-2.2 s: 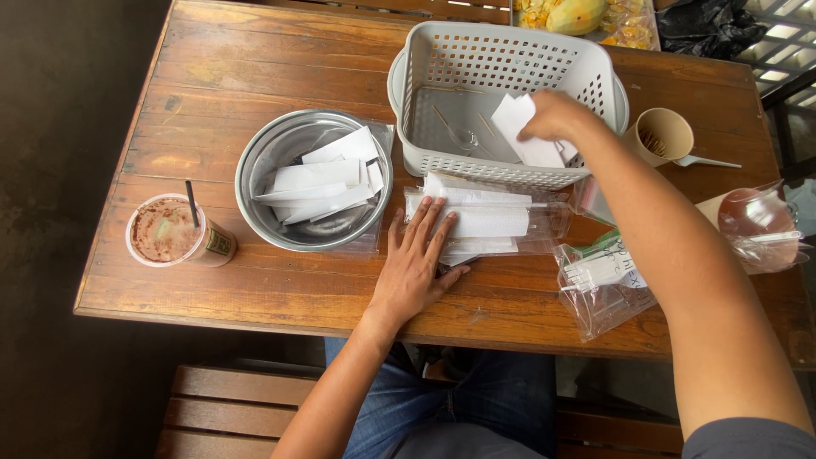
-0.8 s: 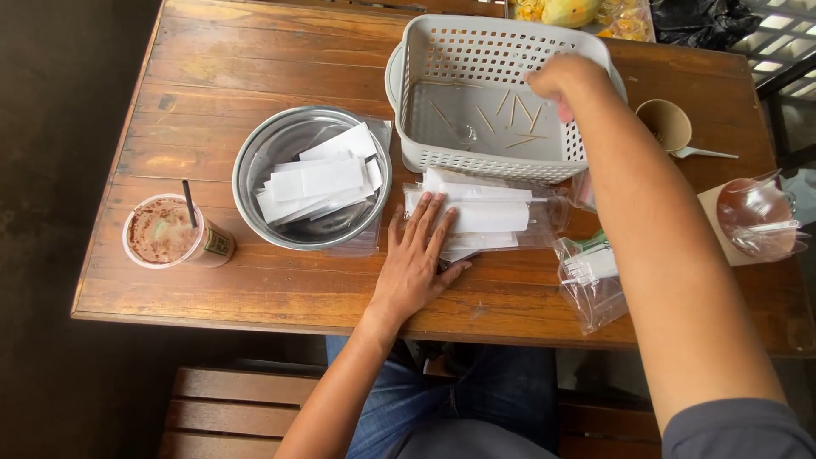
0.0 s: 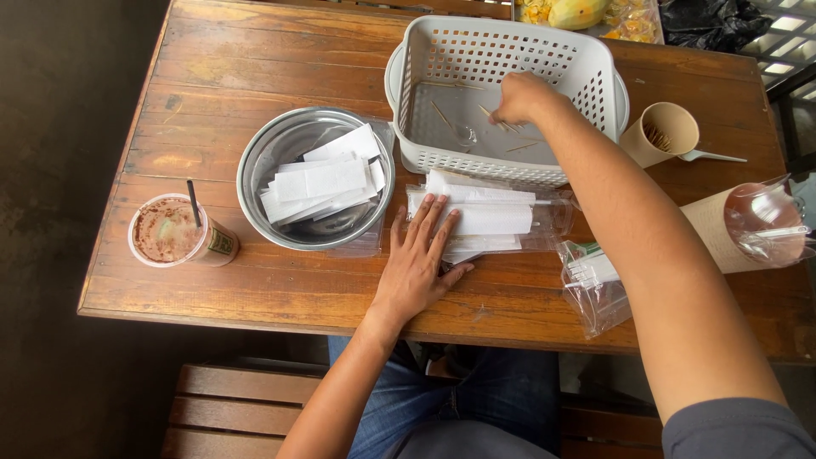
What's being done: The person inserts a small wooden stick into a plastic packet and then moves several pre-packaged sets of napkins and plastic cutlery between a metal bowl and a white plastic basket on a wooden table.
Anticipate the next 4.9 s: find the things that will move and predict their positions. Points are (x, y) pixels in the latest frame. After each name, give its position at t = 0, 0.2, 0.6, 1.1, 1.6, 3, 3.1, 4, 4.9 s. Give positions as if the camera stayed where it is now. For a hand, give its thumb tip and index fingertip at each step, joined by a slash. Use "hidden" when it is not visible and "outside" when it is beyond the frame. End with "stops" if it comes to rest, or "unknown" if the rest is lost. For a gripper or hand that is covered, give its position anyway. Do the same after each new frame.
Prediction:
small bunch of wooden toothpicks: (502, 121) (505, 124) (507, 115) (592, 65) (680, 112) hidden hidden hidden hidden
bunch of wooden toothpicks: (523, 147) (523, 147) (523, 147) (523, 147) (523, 147) (525, 149) (524, 150) (505, 111) (438, 84)
right hand: (487, 125)/(507, 116) (496, 126)/(512, 124) (498, 110)/(510, 120) (600, 83)/(570, 74) (678, 103)/(697, 85) (524, 163)/(550, 159) (525, 158)/(543, 154) (503, 105)/(513, 110) (441, 93)/(443, 85)

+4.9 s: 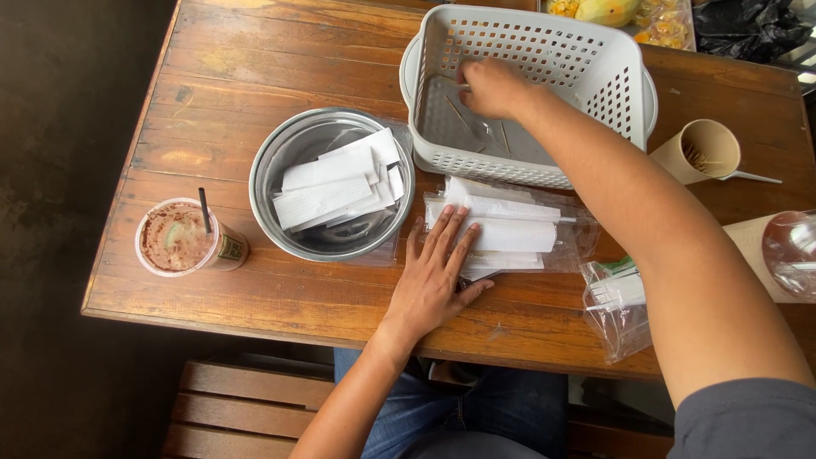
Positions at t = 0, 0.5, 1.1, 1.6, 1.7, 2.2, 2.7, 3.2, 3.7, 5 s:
bunch of wooden toothpicks: (462, 87) (457, 108) (452, 111) (472, 84) (467, 79) (442, 90) (433, 95) hidden hidden (464, 76)
left hand: (494, 282)/(477, 224) (494, 283)/(477, 225) (494, 283)/(476, 224) (493, 281)/(476, 224) (492, 281)/(475, 223) (494, 282)/(475, 225) (494, 282)/(476, 224) (498, 288)/(476, 224) (411, 188)/(377, 147) (394, 187)/(354, 153)
right hand: (463, 96)/(466, 88) (438, 111)/(465, 108) (447, 119)/(465, 112) (468, 75)/(471, 75) (468, 74)/(473, 70) (433, 132)/(439, 106) (435, 124)/(428, 102) (447, 138)/(466, 130) (449, 128)/(456, 110) (465, 79)/(476, 90)

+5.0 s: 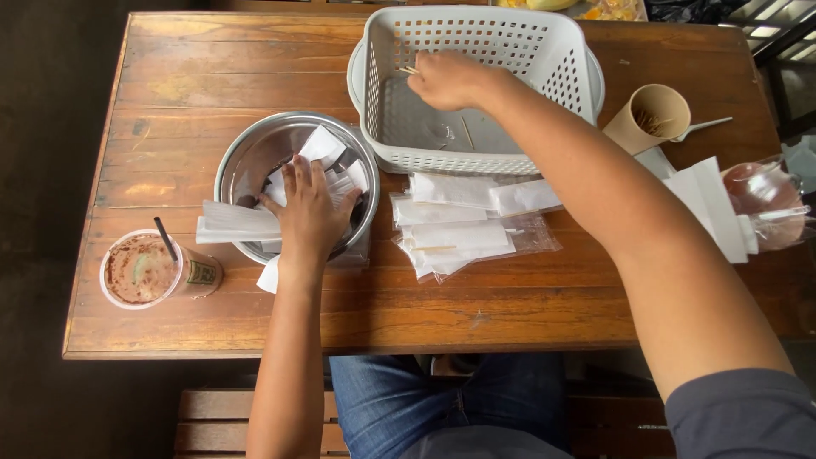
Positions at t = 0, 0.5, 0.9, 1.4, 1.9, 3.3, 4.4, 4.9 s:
tall brown paper cup holding plastic packets: (752, 209) (752, 209) (752, 209) (752, 209) (752, 209) (752, 209) (724, 218) (534, 209)
creased white napkin sheets: (705, 204) (705, 204) (705, 204) (705, 204) (627, 219) (298, 174) (336, 179) (343, 174)
bunch of wooden toothpicks: (409, 71) (672, 71) (658, 121) hidden hidden hidden hidden hidden
left hand: (359, 190)/(316, 162) (359, 190)/(317, 161) (359, 190)/(316, 160) (347, 189)/(306, 154) (340, 194)/(302, 162) (309, 209)/(300, 173) (359, 209)/(323, 205) (360, 213)/(324, 201)
right hand: (411, 75)/(426, 84) (702, 81)/(700, 104) (683, 122)/(678, 144) (693, 201)/(714, 206) (609, 252)/(668, 233) (336, 216)/(311, 179) (726, 235)/(748, 245) unknown

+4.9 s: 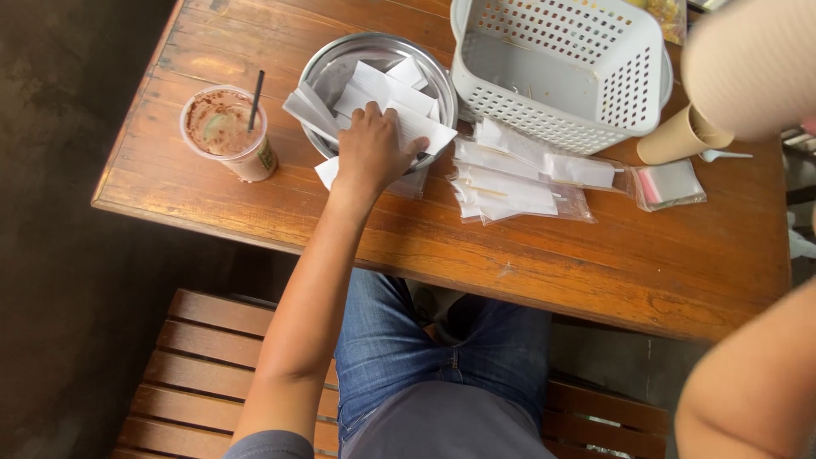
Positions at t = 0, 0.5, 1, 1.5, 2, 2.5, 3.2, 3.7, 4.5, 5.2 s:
tall brown paper cup holding plastic packets: (596, 178) (430, 122) (238, 57) (244, 53) stops
few wooden toothpicks: (534, 97) (534, 97) (534, 97) (534, 97) (534, 97) (534, 97) (534, 97) (534, 97) (533, 95) (507, 99)
left hand: (425, 143)/(390, 125) (423, 143)/(392, 128) (414, 153)/(392, 129) (418, 131)/(391, 108) (412, 129)/(395, 101) (406, 129)/(391, 100) (432, 141)/(417, 107) (441, 138)/(428, 109) (505, 132)/(508, 77) (505, 152)/(517, 109)

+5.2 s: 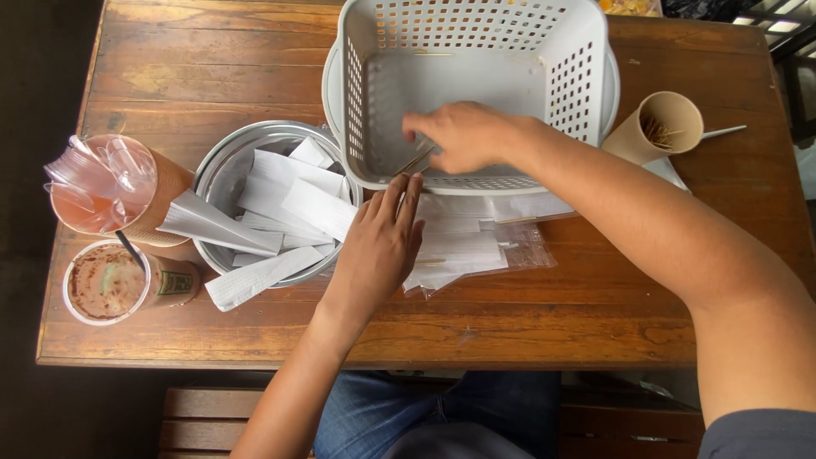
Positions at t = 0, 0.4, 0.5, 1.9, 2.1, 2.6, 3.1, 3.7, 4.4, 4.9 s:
few wooden toothpicks: (416, 159) (413, 166) (413, 157) (437, 110) (445, 120) (445, 90) (415, 155) (417, 155) (420, 128) (416, 154)
right hand: (434, 155)/(417, 141) (423, 162)/(424, 153) (421, 154)/(421, 140) (445, 120)/(446, 128) (443, 128)/(451, 127) (449, 109)/(446, 96) (410, 171)/(439, 173) (406, 170)/(438, 173) (421, 141)/(432, 141) (413, 177)/(435, 177)

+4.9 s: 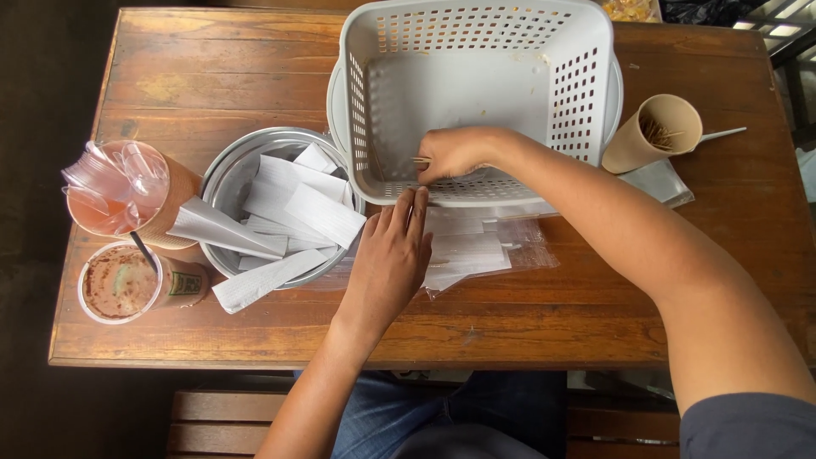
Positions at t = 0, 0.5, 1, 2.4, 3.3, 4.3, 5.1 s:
few wooden toothpicks: (421, 159) (415, 130) hidden (668, 99) hidden hidden hidden
left hand: (428, 240)/(424, 192) (429, 238)/(424, 190) (432, 231)/(426, 183) (469, 352)/(462, 310) (450, 349)/(447, 321) (299, 213)/(309, 186) (237, 213)/(247, 209)
right hand: (418, 182)/(439, 181) (415, 140)/(410, 140) (372, 155)/(389, 141) (655, 116)/(679, 134) (511, 279)/(541, 235) (454, 275)/(471, 234) (457, 274)/(472, 234)

